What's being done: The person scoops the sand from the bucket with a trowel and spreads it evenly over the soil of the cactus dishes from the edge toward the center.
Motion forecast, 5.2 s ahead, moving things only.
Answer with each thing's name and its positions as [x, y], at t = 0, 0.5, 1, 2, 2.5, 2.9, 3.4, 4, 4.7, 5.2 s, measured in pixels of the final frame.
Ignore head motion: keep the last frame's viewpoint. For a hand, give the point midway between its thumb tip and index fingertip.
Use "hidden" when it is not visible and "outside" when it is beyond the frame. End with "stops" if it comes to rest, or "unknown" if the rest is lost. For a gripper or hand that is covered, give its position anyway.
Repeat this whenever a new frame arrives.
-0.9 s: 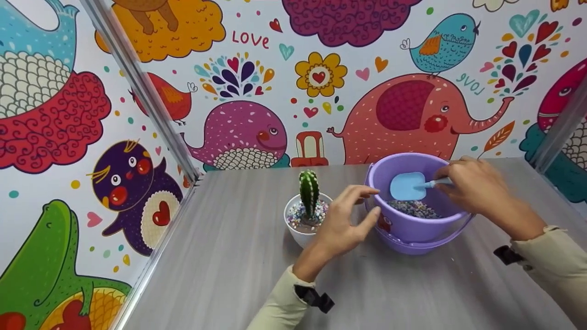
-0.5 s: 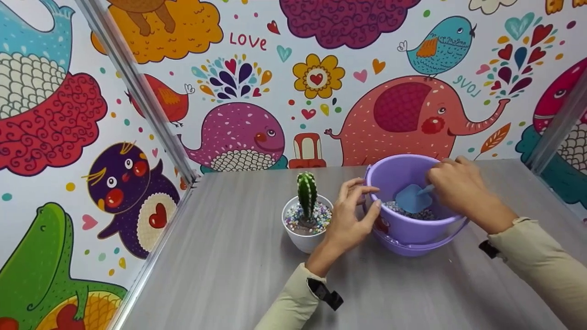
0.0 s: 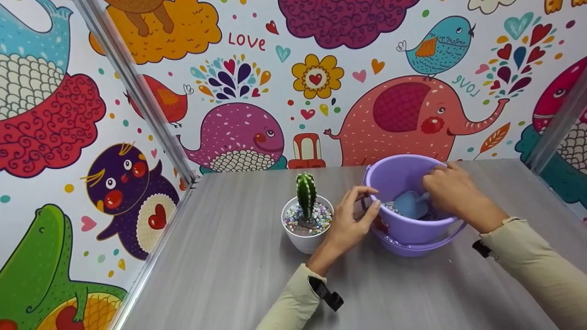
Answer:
light blue plastic trowel: [417, 202] [412, 207] [405, 204] [410, 194] [412, 192] [411, 189] [409, 182] [389, 182] [365, 193] [356, 196]
left hand: [378, 202] [378, 202] [378, 202] [378, 201] [377, 202] [375, 196] [356, 181] [320, 173] [286, 177] [292, 201]
right hand: [427, 200] [425, 208] [416, 208] [425, 201] [428, 200] [429, 197] [428, 190] [407, 191] [382, 201] [373, 204]

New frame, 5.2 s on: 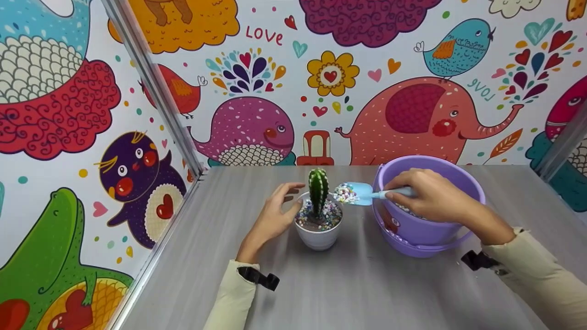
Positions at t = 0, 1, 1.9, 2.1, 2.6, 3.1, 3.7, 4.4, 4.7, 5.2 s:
light blue plastic trowel: [368, 194] [365, 202] [367, 201] [368, 200] [369, 201] [368, 200] [367, 199] [361, 207] [355, 216] [353, 216]
left hand: [303, 197] [317, 215] stops
right hand: [385, 202] [378, 206] [378, 207] [379, 204] [381, 207] [381, 203] [381, 203] [372, 212] [366, 220] [365, 220]

